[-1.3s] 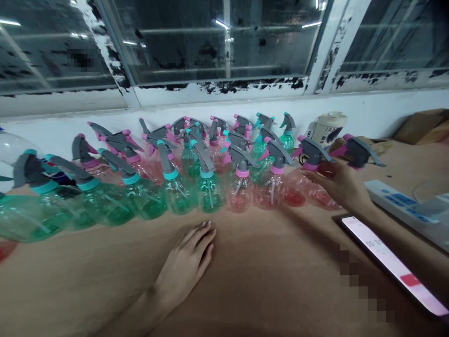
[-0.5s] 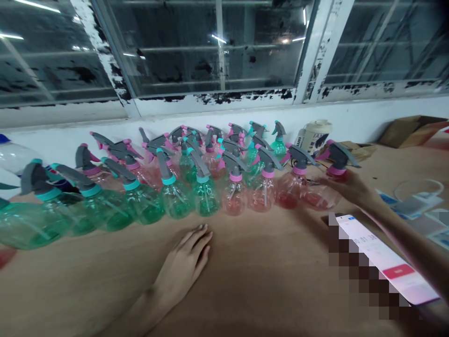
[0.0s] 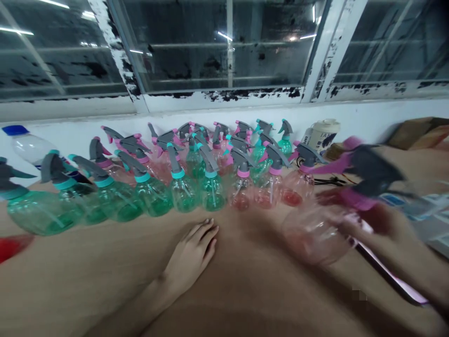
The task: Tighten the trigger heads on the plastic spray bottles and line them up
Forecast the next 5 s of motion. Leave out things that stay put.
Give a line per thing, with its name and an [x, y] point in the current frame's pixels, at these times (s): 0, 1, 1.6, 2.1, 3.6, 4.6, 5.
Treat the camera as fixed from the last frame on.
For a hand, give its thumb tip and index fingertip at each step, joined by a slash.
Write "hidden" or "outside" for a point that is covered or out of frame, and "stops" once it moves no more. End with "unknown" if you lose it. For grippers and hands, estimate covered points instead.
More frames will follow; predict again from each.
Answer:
pink spray bottle with grey trigger head: [337, 215] [241, 238] [234, 230] [238, 229] [240, 222] stops
right hand: [316, 224]/[312, 209] [234, 246]/[236, 204] [230, 222]/[219, 216] [219, 226]/[226, 226] [229, 218]/[230, 222] [228, 221]/[224, 220] [233, 219]/[225, 219]

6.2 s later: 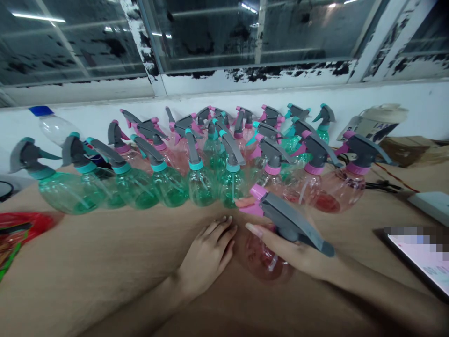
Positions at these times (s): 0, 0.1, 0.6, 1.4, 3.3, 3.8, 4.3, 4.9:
pink spray bottle with grey trigger head: [276, 238] [276, 238] [275, 240] [276, 246] hidden hidden hidden [396, 182]
green spray bottle with grey trigger head: [55, 183] [55, 183] [55, 183] [55, 183] [55, 183] [56, 198] [44, 266] [255, 240]
left hand: [231, 243]/[237, 231] [231, 242]/[238, 229] [231, 242]/[237, 230] [231, 242]/[238, 230] [49, 204]/[15, 198] [74, 196]/[45, 191] [70, 275]/[37, 255] [266, 266]/[248, 237]
right hand: [252, 228]/[246, 218] [250, 229]/[243, 219] [248, 234]/[242, 227] [267, 257]/[262, 224] unknown

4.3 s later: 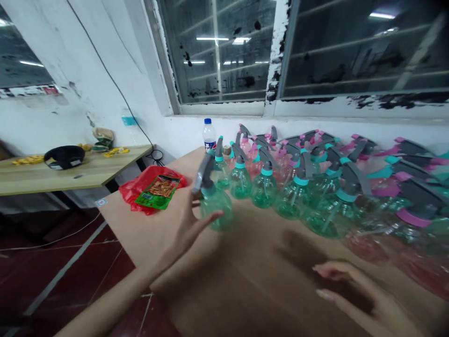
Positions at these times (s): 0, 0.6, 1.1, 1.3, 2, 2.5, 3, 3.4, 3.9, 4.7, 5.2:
green spray bottle with grey trigger head: [213, 198] [378, 269] [400, 282] [395, 277] [403, 280] [420, 282] [415, 275] [411, 270] [414, 271] stops
left hand: [221, 210]/[207, 192] [385, 304]/[363, 261] [387, 326]/[371, 268] [350, 299]/[357, 258] [310, 258]/[315, 239] stops
right hand: [324, 290]/[319, 264] [370, 274]/[404, 223] [379, 259]/[396, 227] [377, 254]/[384, 229] [374, 261]/[377, 232] [387, 260]/[372, 243] unknown

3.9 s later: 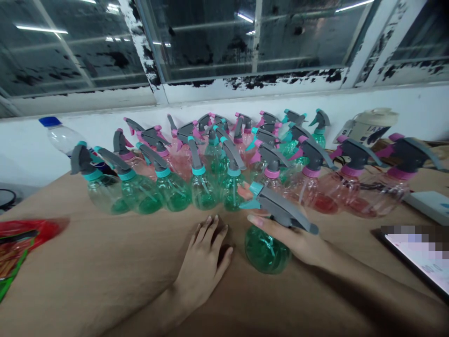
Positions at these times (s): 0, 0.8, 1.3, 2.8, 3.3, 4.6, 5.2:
green spray bottle with grey trigger head: [272, 234] [272, 233] [274, 236] [284, 247] [285, 247] [160, 285] [41, 233]
right hand: [253, 220]/[244, 214] [250, 220]/[250, 216] [255, 216]/[249, 216] [255, 217]/[243, 203] [252, 218]/[247, 208] [138, 306]/[159, 216] [177, 332]/[178, 288]

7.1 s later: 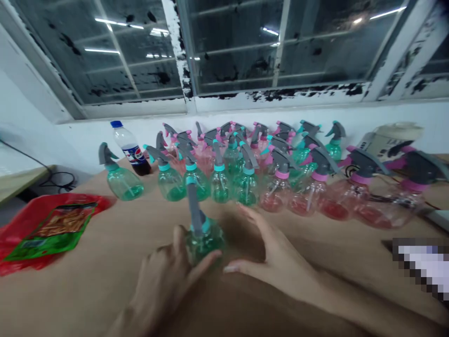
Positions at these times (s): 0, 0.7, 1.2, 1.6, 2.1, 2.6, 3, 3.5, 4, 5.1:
green spray bottle with grey trigger head: [202, 236] [283, 240] [277, 234] [281, 237] [280, 235] [281, 235] [282, 234] [285, 233] [285, 231] hidden
left hand: [219, 252]/[194, 242] [257, 267]/[248, 251] [243, 247]/[242, 226] stops
right hand: [232, 266]/[243, 208] [267, 229]/[260, 208] [260, 232]/[256, 212] [266, 227]/[262, 218] [267, 229]/[257, 210] [268, 227]/[264, 221] [269, 227]/[259, 213] [270, 227]/[260, 216] [269, 226]/[263, 213] unknown

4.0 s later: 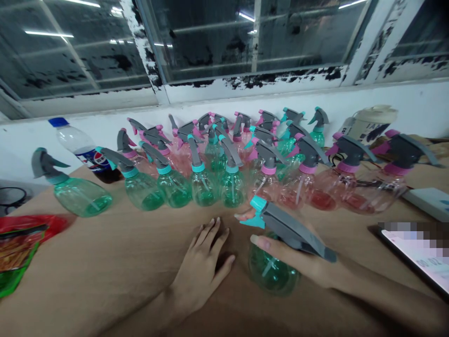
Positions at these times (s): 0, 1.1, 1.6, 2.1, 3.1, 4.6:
green spray bottle with grey trigger head: [277, 253] hidden [279, 257] [277, 259] [234, 264] [107, 193]
left hand: [231, 257]/[230, 231] [231, 257]/[229, 231] [231, 256]/[230, 231] [232, 257]/[230, 231] [252, 300]/[232, 241] [112, 204]/[86, 187]

